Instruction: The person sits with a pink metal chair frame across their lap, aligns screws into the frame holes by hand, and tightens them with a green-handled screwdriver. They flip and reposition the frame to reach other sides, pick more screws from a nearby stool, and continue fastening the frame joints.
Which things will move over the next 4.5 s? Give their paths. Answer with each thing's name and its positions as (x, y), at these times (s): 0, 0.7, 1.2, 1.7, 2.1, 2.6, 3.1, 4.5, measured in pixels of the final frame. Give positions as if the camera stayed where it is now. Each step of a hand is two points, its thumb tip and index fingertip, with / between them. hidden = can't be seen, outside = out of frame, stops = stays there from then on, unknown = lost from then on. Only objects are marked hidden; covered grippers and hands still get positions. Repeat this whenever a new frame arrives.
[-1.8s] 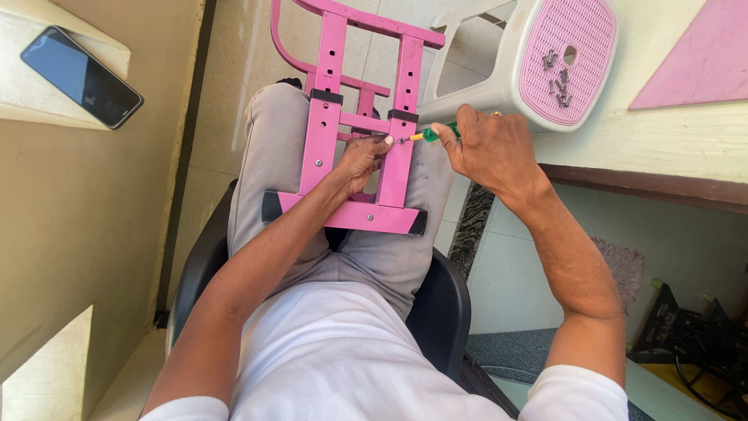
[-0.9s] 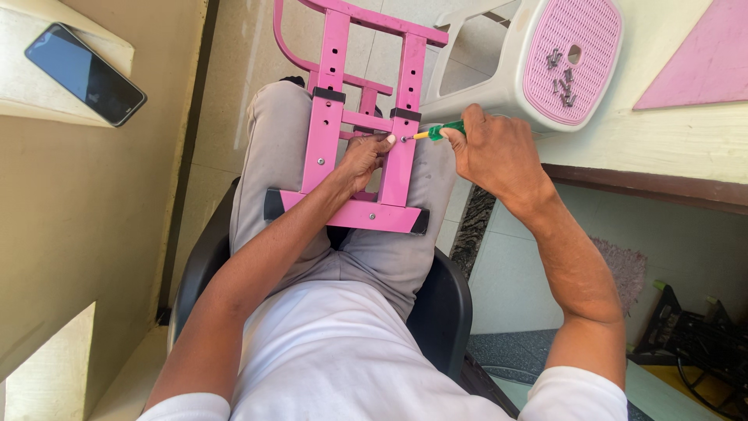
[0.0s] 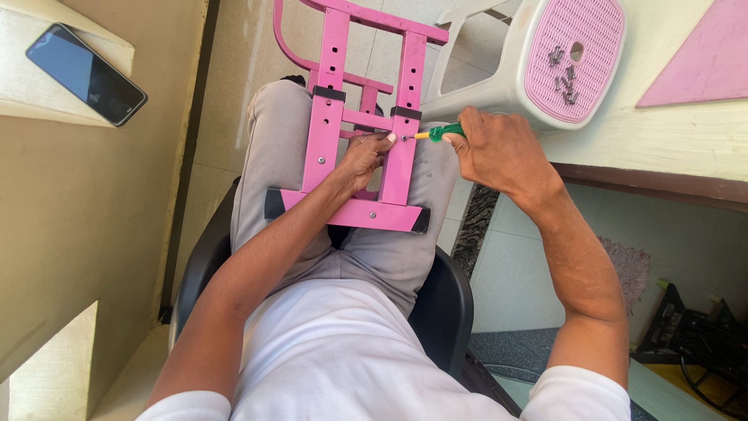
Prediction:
right hand: (443, 139)/(471, 135) (449, 151)/(457, 131) (452, 121)/(478, 131) (442, 138)/(463, 131) (450, 118)/(475, 125) (442, 142)/(459, 133) (444, 124)/(475, 133) (451, 118)/(466, 135)

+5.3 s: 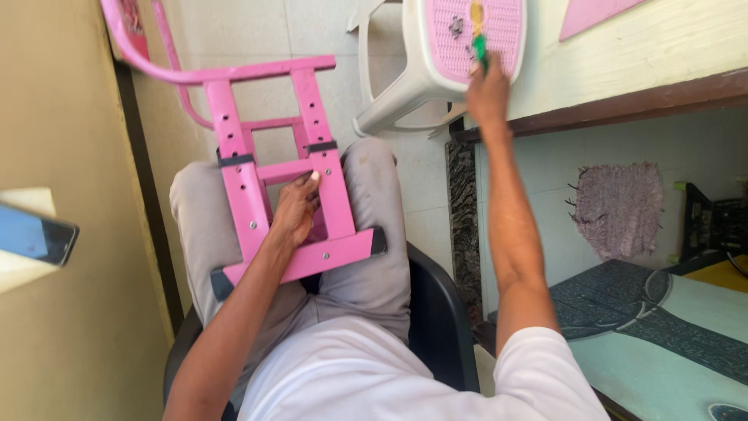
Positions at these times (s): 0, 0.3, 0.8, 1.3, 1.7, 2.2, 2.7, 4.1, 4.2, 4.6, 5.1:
green-handled screwdriver: (479, 42) (473, 41) (473, 29) (471, 22) (464, 34) stops
left hand: (316, 175)/(323, 172) (319, 174)/(327, 173) (322, 173)/(329, 173) (320, 173)/(329, 174) (320, 173)/(327, 174) (308, 172)/(311, 181) (314, 175)/(316, 165) (318, 179)/(322, 171) (319, 179)/(322, 172) (314, 179)/(324, 177) (311, 177)/(321, 179)
right hand: (474, 65)/(477, 57) (471, 64)/(478, 60) (460, 47)/(479, 44) (458, 39)/(468, 34) (454, 38)/(462, 34) (408, 72)/(407, 70) (323, 172)/(323, 166) (325, 175)/(325, 171) (324, 178)/(324, 170) (330, 181)/(313, 173) (322, 186)/(319, 165)

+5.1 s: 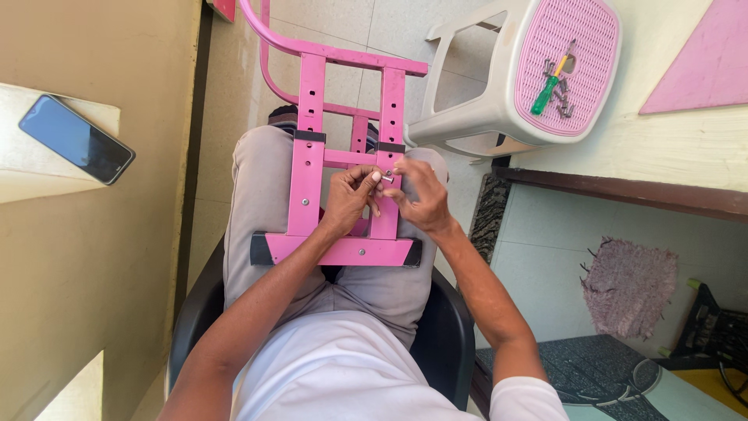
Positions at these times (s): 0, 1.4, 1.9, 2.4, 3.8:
small metal screw: (387, 178) (429, 35) (433, 43) (435, 45) (395, 149)
left hand: (379, 173)/(386, 177) (362, 171)/(368, 180) (373, 166)/(378, 166) (375, 162)/(381, 165) (375, 169)/(378, 165)
right hand: (391, 186)/(395, 165) (425, 39)/(413, 47) (428, 45)/(414, 51) (429, 50)/(414, 55) (402, 153)/(400, 144)

